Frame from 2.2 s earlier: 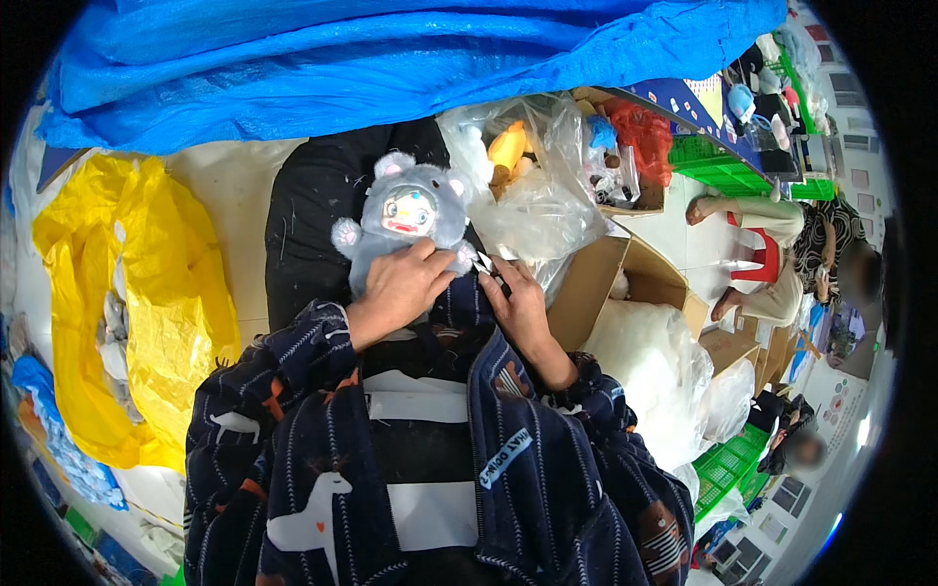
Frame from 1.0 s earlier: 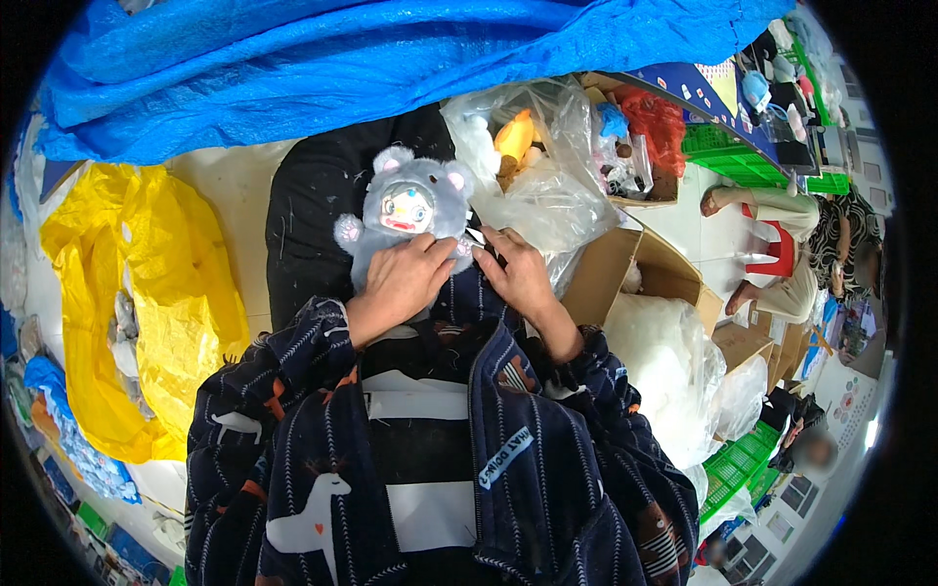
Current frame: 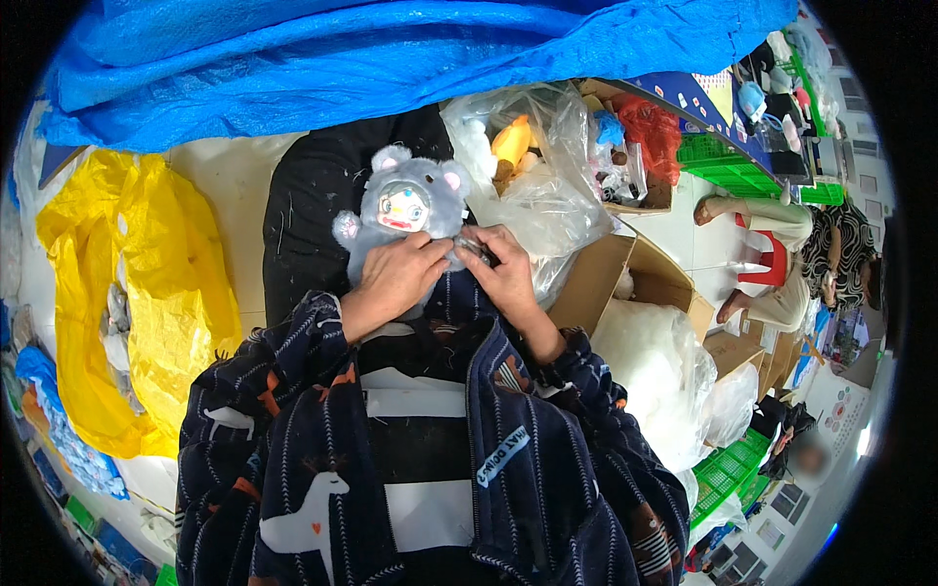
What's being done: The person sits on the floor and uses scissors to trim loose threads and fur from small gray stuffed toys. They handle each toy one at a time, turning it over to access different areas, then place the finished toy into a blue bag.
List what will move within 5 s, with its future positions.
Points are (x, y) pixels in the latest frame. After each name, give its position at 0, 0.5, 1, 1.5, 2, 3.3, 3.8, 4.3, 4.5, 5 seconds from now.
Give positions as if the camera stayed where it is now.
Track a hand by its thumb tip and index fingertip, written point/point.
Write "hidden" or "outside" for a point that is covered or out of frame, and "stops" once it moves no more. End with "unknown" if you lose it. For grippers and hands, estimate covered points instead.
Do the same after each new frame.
small metal thread snips: (478, 249) (532, 282) (501, 254) (542, 231) (442, 235) (413, 265) (419, 263) (415, 267) (417, 271) (424, 288)
gray plush bear toy: (403, 221) (405, 223) (410, 230) (427, 182) (354, 236) (371, 299) (372, 299) (373, 299) (376, 302) (379, 307)
left hand: (444, 266)/(448, 247) (444, 267)/(449, 246) (403, 287)/(398, 252) (386, 217)/(395, 215) (320, 242)/(330, 229) (359, 283)/(365, 282) (358, 282)/(366, 282) (364, 289)/(369, 288) (369, 294)/(374, 291) (374, 299)/(377, 297)
right hand: (465, 251)/(473, 226) (544, 228)/(537, 245) (476, 250)/(484, 248) (522, 224)/(531, 211) (432, 250)/(440, 209) (398, 279)/(403, 241) (407, 281)/(413, 244) (403, 283)/(405, 245) (404, 285)/(404, 248) (412, 293)/(400, 258)

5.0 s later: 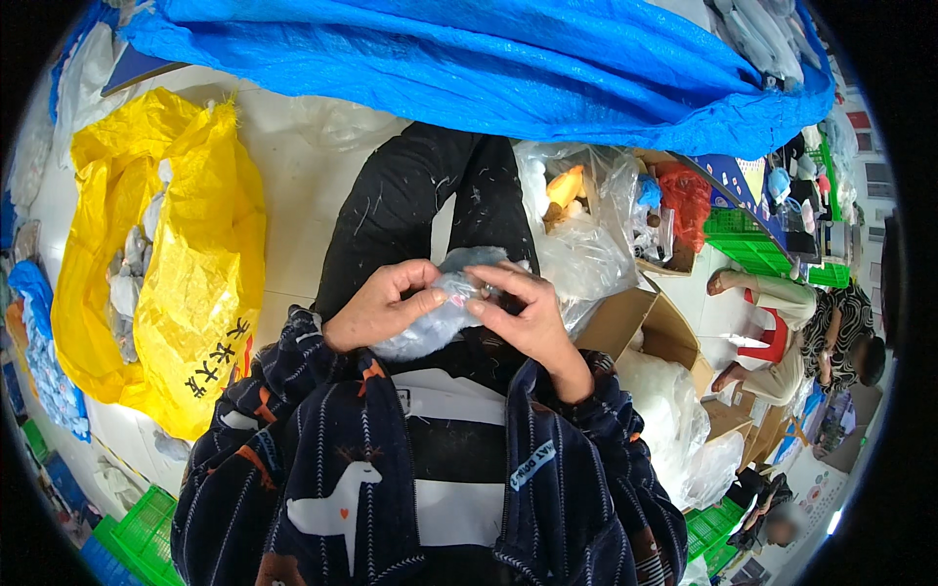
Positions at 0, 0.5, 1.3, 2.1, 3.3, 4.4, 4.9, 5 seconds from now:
small metal thread snips: (495, 294) (525, 266) (535, 245) (555, 241) (496, 277) (606, 13) (801, 138) (744, 230)
gray plush bear toy: (444, 305) (448, 296) (428, 257) (454, 249) (425, 212) (115, 300) stops
gray plush bear toy: hidden hidden outside outside outside outside outside (478, 326)
left hand: (442, 297)/(443, 296) (439, 291)/(439, 290) (362, 247)/(377, 239) (422, 285)/(419, 252) (405, 280)/(414, 286) (355, 252)/(374, 248) (375, 253)/(373, 186) (359, 237)/(340, 152)
right hand: (484, 297)/(478, 264) (502, 254)/(508, 262) (523, 245)/(517, 228) (517, 233)/(516, 227) (455, 281)/(459, 252) (612, 20)/(622, 8) (729, 87)/(730, 75) (653, 206)/(648, 169)

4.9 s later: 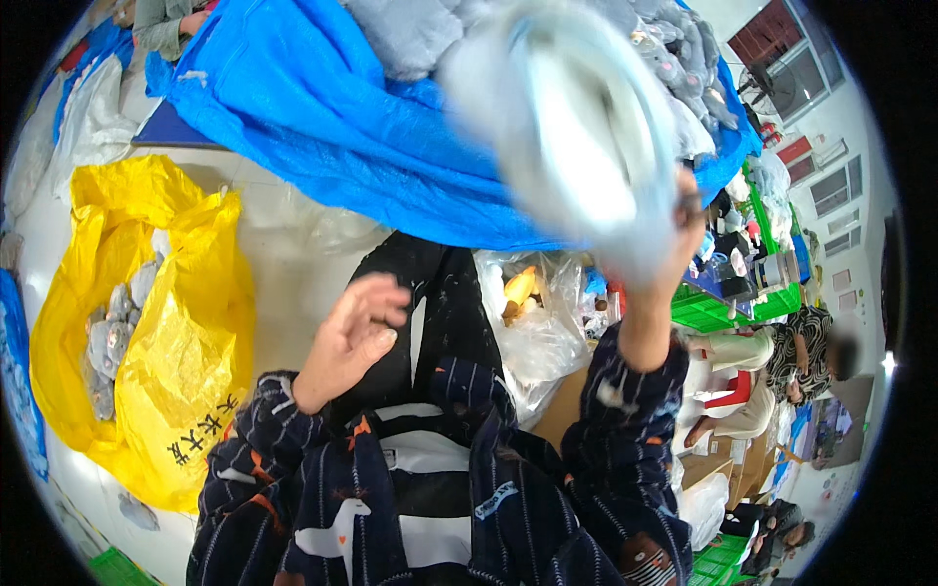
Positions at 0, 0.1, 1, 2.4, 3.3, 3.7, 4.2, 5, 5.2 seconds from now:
small metal thread snips: (686, 209) (640, 283) (511, 323) (506, 316) (441, 334) (441, 338) (442, 352) (496, 341) (477, 348)
gray plush bear toy: (572, 132) (471, 368) (423, 348) (431, 346) (409, 357) (408, 362) (409, 382) (418, 385) (417, 385)
left hand: (391, 327)/(387, 280) (386, 311)/(371, 252) (400, 381)/(396, 332) (401, 377)/(396, 354) (400, 351)/(403, 342) (401, 361)/(401, 351) (410, 376)/(405, 370) (409, 382)/(399, 383) (409, 380)/(400, 379)
right hand: (630, 192)/(633, 182) (577, 281)/(573, 259) (479, 329)/(472, 324) (486, 309)/(479, 311) (433, 347)/(441, 315) (434, 351)/(441, 323) (440, 367)/(441, 336) (493, 328)/(470, 320) (453, 355)/(453, 326)

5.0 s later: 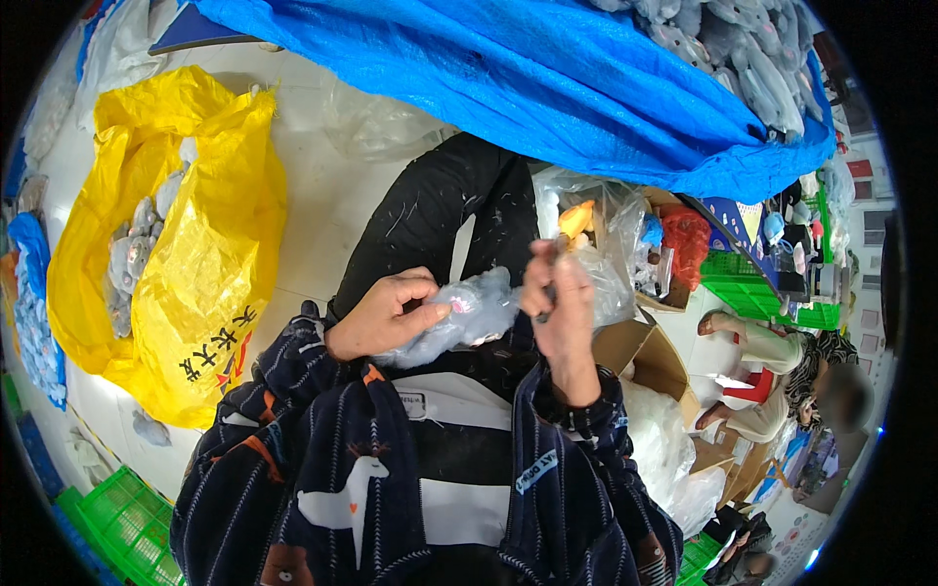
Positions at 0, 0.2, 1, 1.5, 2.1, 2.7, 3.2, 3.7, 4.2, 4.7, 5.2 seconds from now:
small metal thread snips: (553, 278) (529, 283) (580, 270) (532, 284) (527, 285) (538, 287) (535, 290) (528, 292) (528, 305) (563, 298) (575, 293)
gray plush bear toy: (454, 316) (453, 317) (442, 269) (433, 250) (466, 299) (478, 298) (476, 296) (474, 301) (476, 303) (481, 297) (509, 287)
left hand: (445, 312)/(433, 312) (445, 310)/(435, 307) (389, 255)/(403, 243) (358, 241)/(373, 225) (487, 312)/(498, 289) (502, 306)/(493, 301) (500, 308)/(498, 299) (501, 316)/(501, 307) (499, 317)/(498, 309) (496, 307)/(495, 300) (461, 313)/(469, 319)
right hand: (552, 263)/(524, 248) (501, 288)/(504, 253) (561, 254)/(556, 250) (496, 287)/(492, 287) (500, 283)/(499, 285) (530, 299)/(541, 272) (527, 300)/(540, 275) (525, 305)/(535, 278) (513, 297)/(522, 277) (546, 292)/(550, 272) (561, 274)/(551, 268)

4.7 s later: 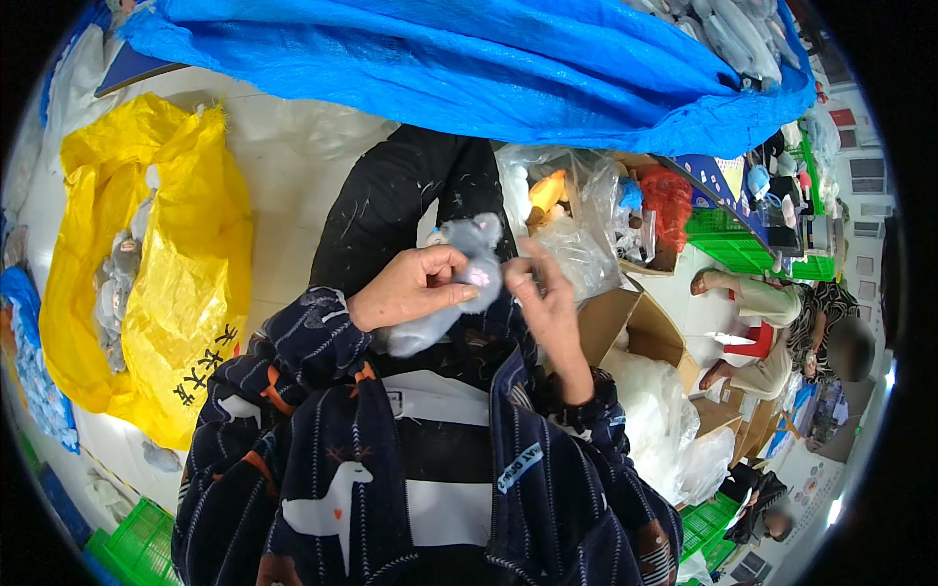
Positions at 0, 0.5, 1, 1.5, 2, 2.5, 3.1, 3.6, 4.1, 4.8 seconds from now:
small metal thread snips: (533, 278) (545, 271) (478, 302) (464, 304) (481, 304) (483, 308) (487, 301) (499, 265) outside (393, 369)
gray plush bear toy: (446, 287) (476, 271) (444, 258) (453, 243) (449, 242) (438, 245) (426, 222) (404, 262) (27, 312) (113, 285)
gray plush bear toy: hidden hidden hidden hidden hidden hidden outside outside outside (372, 156)
left hand: (462, 296)/(461, 288) (426, 307)/(438, 310) (426, 298)/(418, 285) (406, 257)/(395, 257) (402, 251)/(393, 261) (419, 283)/(429, 270) (402, 263)/(415, 238) (361, 273)/(382, 251) (106, 320)/(111, 253) (364, 219)/(346, 145)
right hand: (513, 273)/(517, 251) (527, 253)/(516, 247) (454, 310)/(473, 281) (449, 318)/(453, 274) (459, 312)/(465, 282) (459, 312)/(467, 285) (453, 309)/(452, 287) (435, 278)/(457, 221) outside (396, 324)/(373, 306)

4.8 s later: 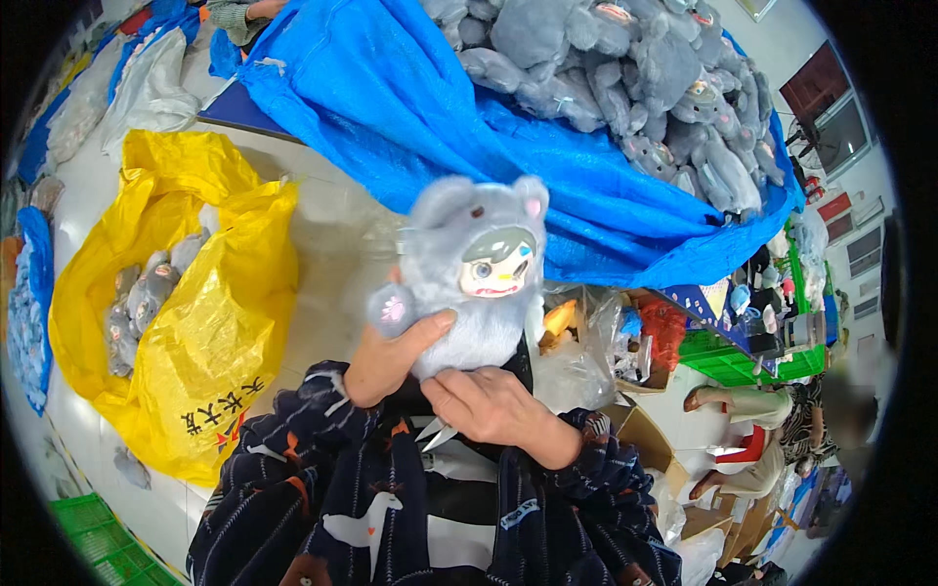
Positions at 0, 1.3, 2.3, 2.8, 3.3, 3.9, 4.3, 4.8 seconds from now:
small metal thread snips: (437, 432) (562, 385) (512, 356) (500, 372) (501, 372) (515, 361) (510, 381) (581, 373)
gray plush bear toy: (469, 278) (453, 359) (452, 359) (453, 360) (455, 365) stops
left hand: (445, 318)/(430, 261) (424, 368)/(419, 339) (422, 369)/(415, 342) (425, 367)/(423, 343) (428, 373)/(430, 344) (433, 378)/(432, 354) stops
right hand: (443, 400)/(432, 382) (527, 363)/(539, 348) (508, 366)/(524, 341) (498, 385)/(510, 358) (496, 382)/(509, 355) (506, 379)/(521, 351) (498, 378)/(509, 368) (565, 365)/(578, 349)

